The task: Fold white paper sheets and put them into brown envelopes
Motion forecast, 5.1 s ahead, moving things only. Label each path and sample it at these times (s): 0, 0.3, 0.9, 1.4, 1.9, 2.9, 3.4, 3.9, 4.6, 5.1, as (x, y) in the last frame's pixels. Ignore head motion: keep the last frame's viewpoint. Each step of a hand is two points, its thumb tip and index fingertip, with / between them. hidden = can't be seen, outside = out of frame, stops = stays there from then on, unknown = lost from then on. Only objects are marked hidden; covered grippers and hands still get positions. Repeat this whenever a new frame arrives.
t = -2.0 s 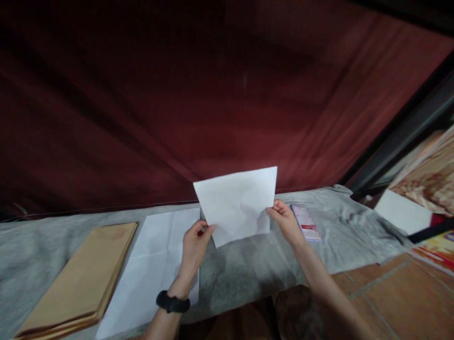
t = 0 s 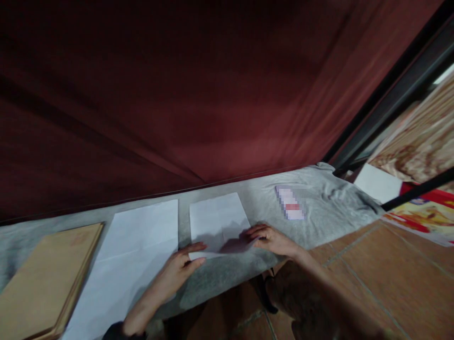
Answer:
white paper sheet: (220, 229) (220, 223) (219, 221) (219, 219) (219, 220) (222, 222) (222, 222) (221, 220) stops
left hand: (202, 260)/(206, 265) (201, 245)/(201, 248) (196, 241)/(196, 226) (218, 245)/(223, 233) (228, 249)/(226, 229) (241, 263)/(231, 239) (243, 264)/(230, 238) (243, 259)/(229, 233) (238, 249)/(227, 227) (227, 236)/(223, 219)
right hand: (251, 246)/(247, 246) (250, 227)/(251, 236) (247, 222)/(248, 227) (246, 221)/(248, 227) (246, 221)/(248, 226) (250, 227)/(253, 231) (249, 226)/(253, 230) (247, 222)/(252, 226) (245, 217)/(249, 222) (244, 214)/(246, 219)

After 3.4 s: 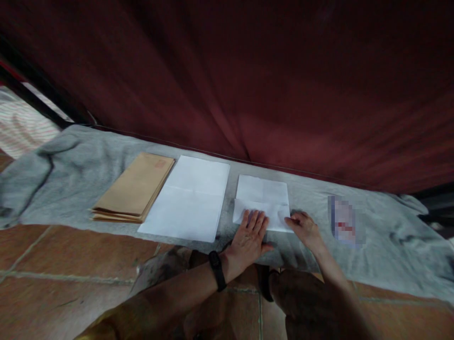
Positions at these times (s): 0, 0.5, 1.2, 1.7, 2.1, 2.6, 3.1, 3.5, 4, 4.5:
white paper sheet: (262, 202) (262, 200) (262, 199) (262, 197) (261, 193) stops
left hand: (274, 248)/(268, 221) (275, 245)/(269, 216) (273, 234)/(268, 210) (267, 218)/(267, 201) (260, 209)/(268, 197) (262, 213)/(264, 197) (262, 215)/(263, 198) (254, 215)/(259, 199) (256, 215)/(253, 197) (256, 218)/(247, 197)
right hand: (287, 219)/(289, 225) (287, 215)/(289, 221) (285, 209)/(287, 215) (285, 206)/(285, 211) (284, 201)/(284, 205) (286, 195)/(286, 199) (286, 193)/(290, 191) (254, 202)/(254, 191) (263, 201)/(265, 189) (278, 200)/(284, 189)

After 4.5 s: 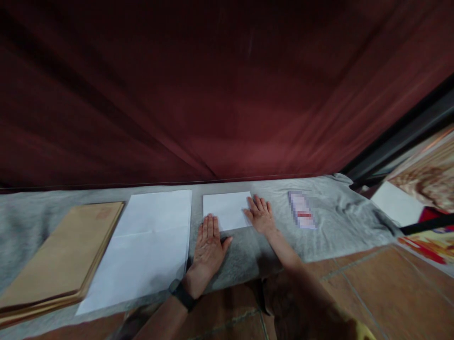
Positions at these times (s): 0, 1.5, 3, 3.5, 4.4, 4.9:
white paper sheet: (228, 211) (230, 211) (236, 215) (238, 221) (232, 221) (232, 221)
left hand: (229, 237)/(215, 219) (224, 240)/(212, 221) (225, 233)/(225, 233) (222, 236)/(219, 223) (213, 233)/(217, 218) (225, 229)/(227, 218)
right hand: (246, 211)/(250, 199) (252, 206)/(252, 202) (248, 221)/(247, 221) (254, 249)/(247, 248) (229, 223)/(225, 211) (230, 221)/(227, 208)

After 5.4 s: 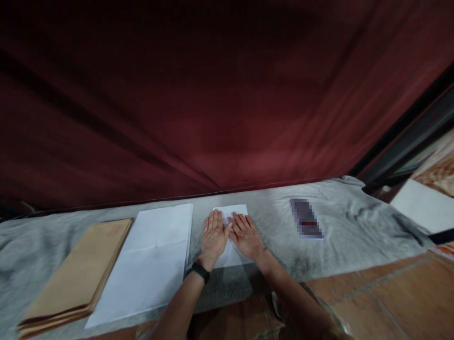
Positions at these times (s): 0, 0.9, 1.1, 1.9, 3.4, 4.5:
white paper sheet: (231, 234) (231, 232) (231, 234) (231, 233) (229, 228) (229, 225)
left hand: (229, 225)/(221, 213) (238, 267)/(235, 248) (229, 266)/(228, 248) (217, 264)/(226, 249) (212, 239)/(211, 230) (235, 254)/(231, 235)
right hand: (229, 233)/(227, 220) (229, 249)/(223, 236) (235, 248)/(229, 234) (244, 266)/(239, 240) (248, 231)/(250, 236) (246, 225)/(248, 229)

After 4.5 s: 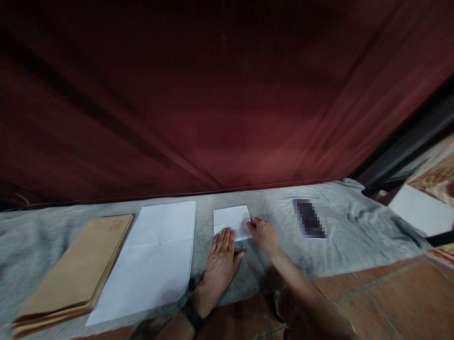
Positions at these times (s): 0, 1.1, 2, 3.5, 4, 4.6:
left hand: (240, 252)/(235, 233) (247, 250)/(244, 229) (250, 250)/(242, 228) (237, 236)/(233, 221) (228, 231)/(226, 218) (239, 241)/(240, 226)
right hand: (250, 224)/(252, 227) (249, 221)/(253, 225) (249, 219)/(253, 224) (248, 215)/(251, 219) (248, 212)/(252, 216) (247, 210)/(251, 214)

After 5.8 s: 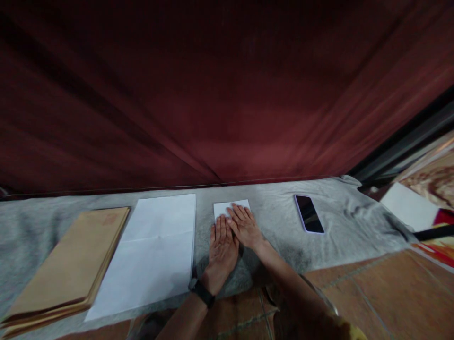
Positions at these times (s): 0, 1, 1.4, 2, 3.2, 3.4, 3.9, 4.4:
left hand: (231, 238)/(229, 221) (226, 219)/(218, 206) (219, 224)/(221, 208) (222, 223)/(218, 209) (227, 228)/(226, 215) (232, 233)/(224, 217) (229, 234)/(219, 218) (230, 232)/(220, 216)
right hand: (230, 222)/(228, 210) (241, 218)/(243, 205) (220, 222)/(219, 209) (240, 217)/(242, 204) (232, 225)/(230, 212) (238, 223)/(237, 210) (251, 217)/(251, 210) (249, 209)/(249, 208)

